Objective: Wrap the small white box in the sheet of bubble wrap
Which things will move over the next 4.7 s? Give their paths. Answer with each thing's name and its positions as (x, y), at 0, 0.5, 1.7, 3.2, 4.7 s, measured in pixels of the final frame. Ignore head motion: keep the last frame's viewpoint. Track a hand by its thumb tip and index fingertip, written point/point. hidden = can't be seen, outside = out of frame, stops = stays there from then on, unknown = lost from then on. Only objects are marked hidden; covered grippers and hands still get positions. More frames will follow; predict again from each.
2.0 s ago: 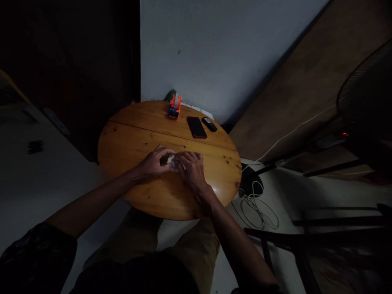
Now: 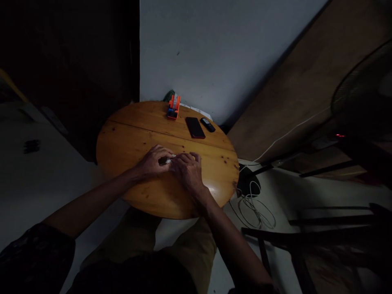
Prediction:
left hand: (171, 163)/(174, 159) (171, 162)/(176, 158) (170, 163)/(174, 158) (167, 162)/(172, 147) (170, 157)/(173, 146)
right hand: (174, 162)/(171, 163) (176, 162)/(171, 163) (176, 166)/(171, 164) (175, 159)/(173, 157) (190, 126)/(189, 129)

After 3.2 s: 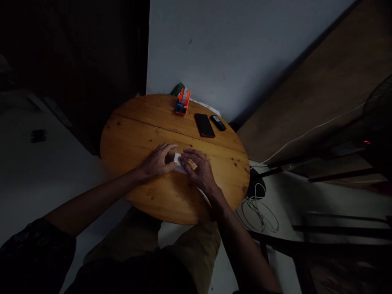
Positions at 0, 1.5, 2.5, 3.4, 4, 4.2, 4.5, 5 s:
sheet of bubble wrap: (179, 163) (180, 156) (184, 157) (181, 153) (178, 153) (181, 154) (183, 153) (178, 165)
left hand: (174, 163)/(179, 147) (177, 158)/(180, 146) (175, 153)/(173, 144) (153, 141)/(153, 132) (150, 149)/(156, 141) (166, 152)/(175, 140) (162, 156)/(170, 153) (171, 198)/(178, 194)
right hand: (182, 161)/(179, 158) (200, 125)/(199, 128) (198, 149)/(198, 152) (203, 150)/(202, 145) (202, 153)/(204, 144) stops

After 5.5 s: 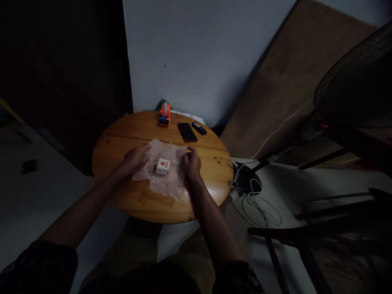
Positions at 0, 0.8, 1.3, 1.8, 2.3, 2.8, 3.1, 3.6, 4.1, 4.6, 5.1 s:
small white box: (163, 167) (160, 164) (201, 155) (200, 157) (200, 157) (200, 157) (200, 157) (200, 157) (200, 155) (137, 151) (172, 163)
sheet of bubble wrap: (163, 167) (158, 163) (159, 163) (159, 163) (158, 165) (160, 164) (160, 165) (158, 164) (155, 164) (157, 163) (160, 162)
left hand: (147, 156)/(150, 147) (144, 157)/(147, 153) (144, 156)/(148, 153) (144, 156)/(148, 152) (144, 153)/(148, 148) (158, 181)/(161, 162) (157, 182)/(161, 162) (156, 183)/(161, 166) (153, 187)/(160, 167) unknown
right hand: (186, 157)/(186, 148) (164, 163)/(164, 149) (199, 157)/(201, 148) (164, 172)/(165, 159) (165, 174)/(167, 159) (166, 174)/(169, 158) (173, 176)/(175, 162) (191, 162)/(192, 154) (197, 152)/(199, 150) (134, 148)/(139, 153) (168, 161)/(171, 159)

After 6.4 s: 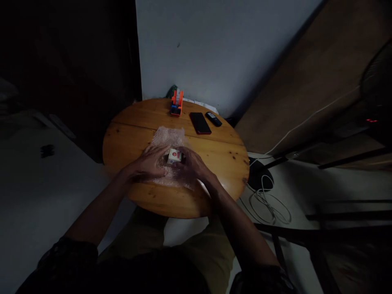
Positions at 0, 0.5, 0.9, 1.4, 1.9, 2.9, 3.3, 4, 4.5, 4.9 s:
sheet of bubble wrap: (170, 158) (172, 159) (172, 150) (173, 149) (174, 149) (173, 150) (175, 152) (174, 152) (169, 150) (167, 149)
left hand: (165, 171)/(171, 147) (159, 185)/(166, 182) (163, 168)/(165, 170) (168, 153)/(167, 154) (172, 153)/(168, 153) (172, 156)/(167, 156) (171, 156)/(170, 153) (172, 156)/(174, 151) (156, 155)/(158, 149) (151, 157)/(146, 151)
right hand: (176, 165)/(174, 151) (178, 164)/(177, 151) (177, 164)/(176, 155) (187, 160)/(180, 148) (183, 155)/(185, 156) (182, 156)/(186, 159) (182, 156)/(188, 158) (185, 156)/(181, 153) (172, 166)/(168, 158) (172, 161)/(168, 159)

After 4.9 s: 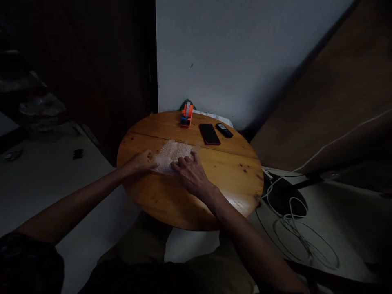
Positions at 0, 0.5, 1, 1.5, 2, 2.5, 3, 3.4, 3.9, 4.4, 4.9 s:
small white box: (171, 167) (171, 167) (171, 167) (171, 167) (173, 167) (175, 166) (176, 165) (175, 157) (178, 164) stops
sheet of bubble wrap: (173, 157) (175, 156) (182, 157) (188, 162) (186, 161) (186, 160) (185, 157) (186, 152) (184, 164) (184, 162) (186, 161)
left hand: (157, 164)/(154, 157) (166, 163)/(165, 161) (174, 168)/(179, 165) (177, 169)/(180, 167) (178, 170)/(188, 166) (179, 171)/(189, 167) (180, 171)/(190, 153) (181, 167)/(184, 153) (181, 168)/(187, 148) (181, 168)/(190, 157) (182, 169)/(188, 166)
right hand: (176, 169)/(173, 167) (174, 168)/(172, 167) (185, 173)/(177, 163) (202, 172)/(212, 163) (198, 173)/(205, 159) (188, 162)/(194, 153) (184, 165)/(183, 153) (178, 173)/(180, 152) (195, 158)/(183, 140) (187, 153)/(182, 142) (190, 149)/(198, 144)

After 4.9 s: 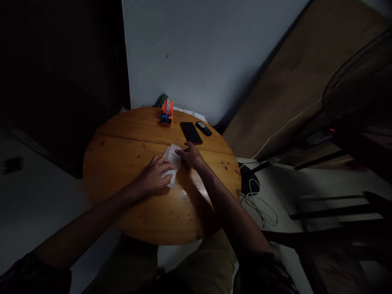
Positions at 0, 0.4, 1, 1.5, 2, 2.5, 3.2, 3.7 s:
small white box: (170, 176) (170, 173) (168, 180) (167, 198) (162, 197) (161, 197) (169, 183) (169, 182)
sheet of bubble wrap: (171, 164) (171, 164) (170, 162) (166, 173) (164, 179) (166, 174) (166, 170) (166, 170)
left hand: (169, 175)/(175, 170) (170, 174)/(174, 173) (169, 174)/(172, 175) (167, 174)/(160, 152) (159, 186)/(170, 170) (166, 180)/(167, 177) (166, 170)/(167, 166) (169, 173)/(169, 159)
right hand: (174, 150)/(181, 143) (174, 152)/(177, 144) (172, 151)/(175, 143) (167, 177)/(167, 159) (168, 189)/(167, 170) (170, 171)/(173, 156) (169, 167)/(172, 152) (167, 173)/(172, 153)

